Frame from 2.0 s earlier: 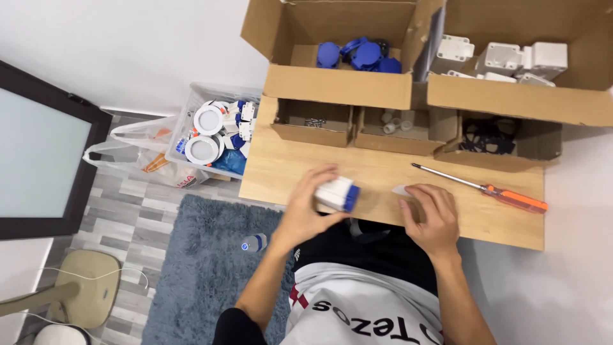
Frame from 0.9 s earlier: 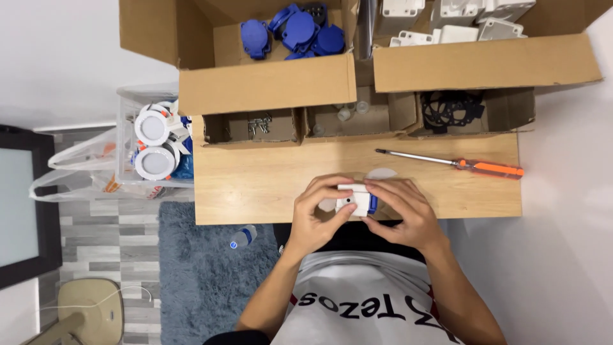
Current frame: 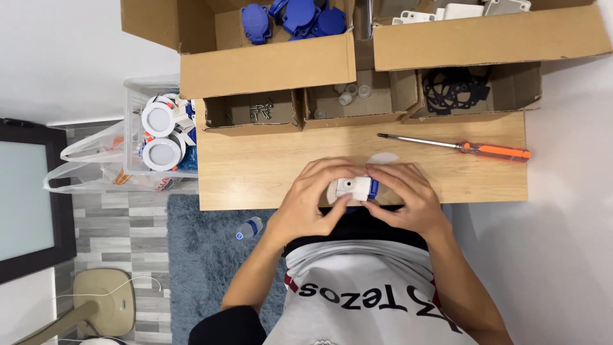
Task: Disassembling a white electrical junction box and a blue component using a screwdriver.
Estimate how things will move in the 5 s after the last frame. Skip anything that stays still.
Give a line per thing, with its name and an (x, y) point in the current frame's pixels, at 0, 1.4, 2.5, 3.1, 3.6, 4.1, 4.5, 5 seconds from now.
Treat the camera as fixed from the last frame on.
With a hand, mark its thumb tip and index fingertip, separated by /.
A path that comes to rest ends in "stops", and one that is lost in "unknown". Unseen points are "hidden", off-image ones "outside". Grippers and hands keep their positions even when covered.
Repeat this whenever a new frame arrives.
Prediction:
white junction box with blue socket cover: (356, 189) (361, 186) (356, 187) (356, 182) (358, 181) (339, 158) stops
orange-handled screwdriver: (457, 146) (457, 146) (457, 146) (457, 146) (457, 146) (448, 165) (459, 181) (445, 189)
small translucent white plastic plug: (349, 183) hidden (325, 126) hidden hidden hidden hidden hidden
left hand: (355, 194)/(358, 176) (359, 188)/(369, 180) (329, 131)/(333, 133) (324, 114)/(335, 108) (375, 201)/(367, 171) (355, 171)/(349, 146) stops
right hand: (365, 197)/(369, 171) (362, 197)/(367, 171) (365, 199)/(367, 174) (363, 196)/(367, 168) (461, 162)/(479, 139) (478, 182)/(485, 171) (506, 197)/(507, 187) (493, 197)/(493, 188)

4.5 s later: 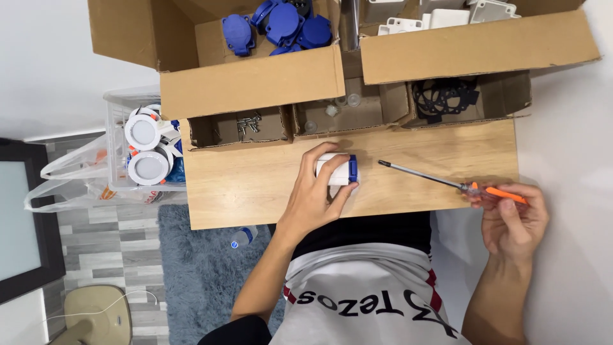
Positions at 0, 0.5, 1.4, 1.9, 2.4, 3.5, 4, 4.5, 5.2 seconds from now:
orange-handled screwdriver: (455, 184) (440, 192) (438, 192) (437, 191) (434, 191) stops
right hand: (503, 200)/(504, 190) (490, 200)/(490, 191) (482, 194)/(476, 192) (473, 199)/(474, 191) (463, 209)/(469, 188) (468, 202)/(473, 194) (469, 199)/(469, 191) (475, 193)/(467, 190) (476, 196)/(466, 192)

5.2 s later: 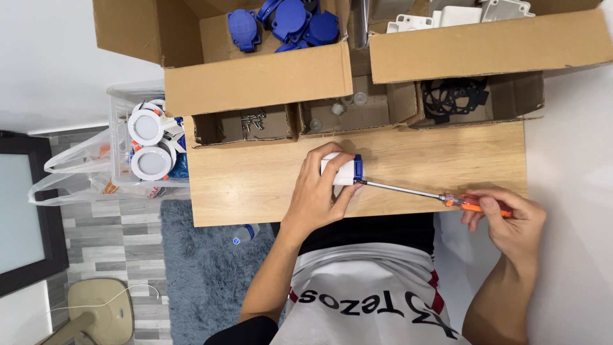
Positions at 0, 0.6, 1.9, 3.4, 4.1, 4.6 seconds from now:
left hand: (360, 182)/(351, 156) (359, 182)/(350, 156) (354, 184)/(349, 155) (354, 182)/(350, 156) (355, 183)/(351, 156) (360, 187)/(359, 180)
right hand: (483, 198)/(472, 193) (486, 198)/(475, 189) (484, 195)/(477, 193) (476, 210)/(483, 201) (481, 209)/(483, 203) (492, 213)/(498, 206)

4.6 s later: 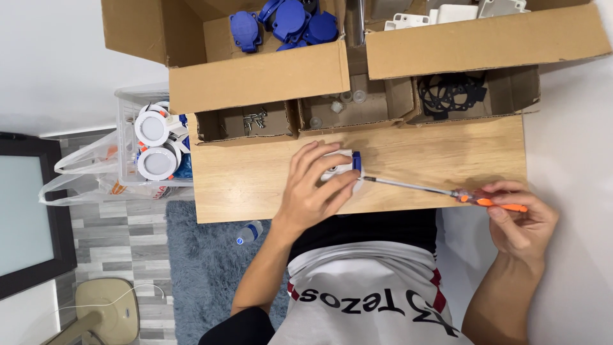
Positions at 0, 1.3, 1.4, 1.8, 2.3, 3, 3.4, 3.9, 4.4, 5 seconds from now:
orange-handled screwdriver: (447, 193) (465, 185) (461, 186) (451, 193) (447, 192) (441, 193) stops
left hand: (358, 182)/(356, 175) (359, 184)/(354, 159) (353, 184)/(352, 165) (362, 188)/(355, 161) (361, 189)/(362, 163) (360, 188)/(359, 164) (360, 189)/(360, 164) (360, 188)/(360, 164) (359, 188)/(360, 164) (358, 188)/(365, 164)
right hand: (490, 209)/(497, 202) (518, 199)/(523, 189) (515, 199)/(519, 189) (502, 203)/(505, 193) (496, 199)/(497, 192) (479, 208)/(479, 190) (479, 209)/(485, 196) (479, 201)/(480, 193) stops

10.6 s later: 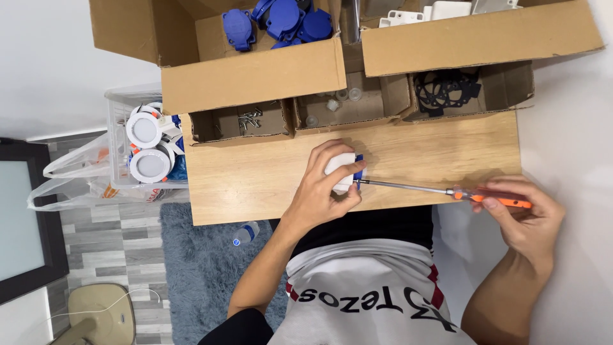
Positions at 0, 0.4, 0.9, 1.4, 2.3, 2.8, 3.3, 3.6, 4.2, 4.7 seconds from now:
orange-handled screwdriver: (446, 192) (446, 191) (449, 193) (463, 184) (460, 181) (450, 193) (446, 192) (442, 192) stops
left hand: (353, 181)/(363, 166) (355, 181)/(363, 166) (359, 182)/(364, 174) (292, 145)/(288, 141) (364, 190)/(352, 155) (366, 190)/(355, 177) (363, 190)/(360, 175) (361, 188)/(365, 174) (357, 186)/(366, 174) (355, 187)/(366, 174)
right hand: (485, 199)/(491, 187) (482, 207)/(494, 207) (499, 203)/(495, 193) (518, 202)/(512, 190) (522, 190)/(518, 183) (511, 193)/(508, 190) (505, 192)/(499, 188) (498, 189)/(487, 192) (479, 212)/(481, 192) (482, 205)/(486, 195)

